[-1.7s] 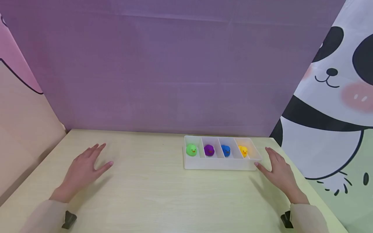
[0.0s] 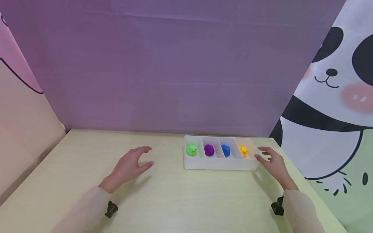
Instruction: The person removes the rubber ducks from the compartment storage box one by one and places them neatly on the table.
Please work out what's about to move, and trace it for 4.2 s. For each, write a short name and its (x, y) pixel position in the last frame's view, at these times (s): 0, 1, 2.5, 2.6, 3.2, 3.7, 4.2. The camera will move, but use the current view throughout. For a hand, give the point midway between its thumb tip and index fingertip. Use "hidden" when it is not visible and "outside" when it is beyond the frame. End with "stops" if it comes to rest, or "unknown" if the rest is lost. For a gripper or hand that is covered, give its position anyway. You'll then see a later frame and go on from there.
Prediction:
white compartment storage box: (221, 155) (221, 155) (221, 155) (220, 155) (215, 156) (209, 156) (203, 157)
yellow rubber duck: (244, 151) (244, 151) (243, 151) (243, 151) (238, 152) (233, 152) (228, 153)
blue rubber duck: (226, 151) (226, 151) (226, 151) (225, 151) (220, 151) (215, 152) (210, 152)
left hand: (160, 155) (188, 149) (197, 149) (196, 149) (191, 150) (185, 150) (178, 151)
right hand: (261, 150) (259, 151) (259, 151) (258, 151) (253, 152) (248, 152) (242, 153)

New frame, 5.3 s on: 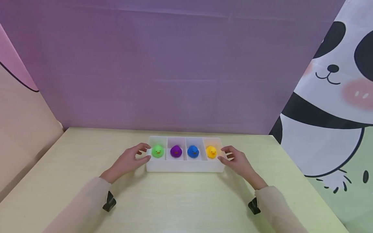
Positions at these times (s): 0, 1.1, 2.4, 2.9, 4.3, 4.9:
white compartment storage box: (185, 157) (171, 157) stops
yellow rubber duck: (212, 152) (199, 152) stops
blue rubber duck: (193, 151) (180, 152) stops
left hand: (159, 151) (145, 151) stops
right hand: (226, 153) (212, 153) (212, 150) (212, 143) (204, 149) (204, 150)

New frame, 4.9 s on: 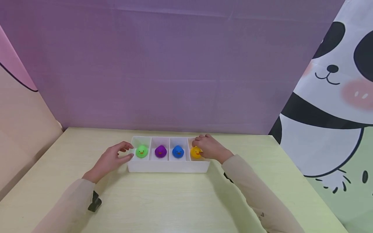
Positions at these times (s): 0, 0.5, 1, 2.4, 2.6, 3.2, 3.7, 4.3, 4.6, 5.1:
yellow rubber duck: (196, 153) (196, 153) (196, 153) (199, 144) (201, 141) (210, 140) (216, 145) (217, 155) (216, 158) (216, 159)
right hand: (203, 150) (203, 150) (203, 150) (205, 143) (207, 140) (216, 139) (222, 144) (224, 154) (223, 157) (223, 158)

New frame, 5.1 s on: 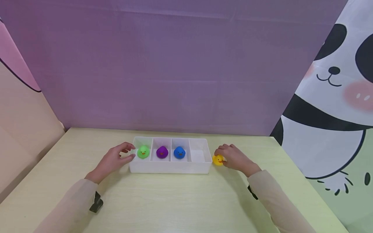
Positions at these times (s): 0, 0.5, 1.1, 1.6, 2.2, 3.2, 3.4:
right hand: (225, 159) (224, 157) (224, 149) (216, 145) (202, 145) (187, 149) (187, 150)

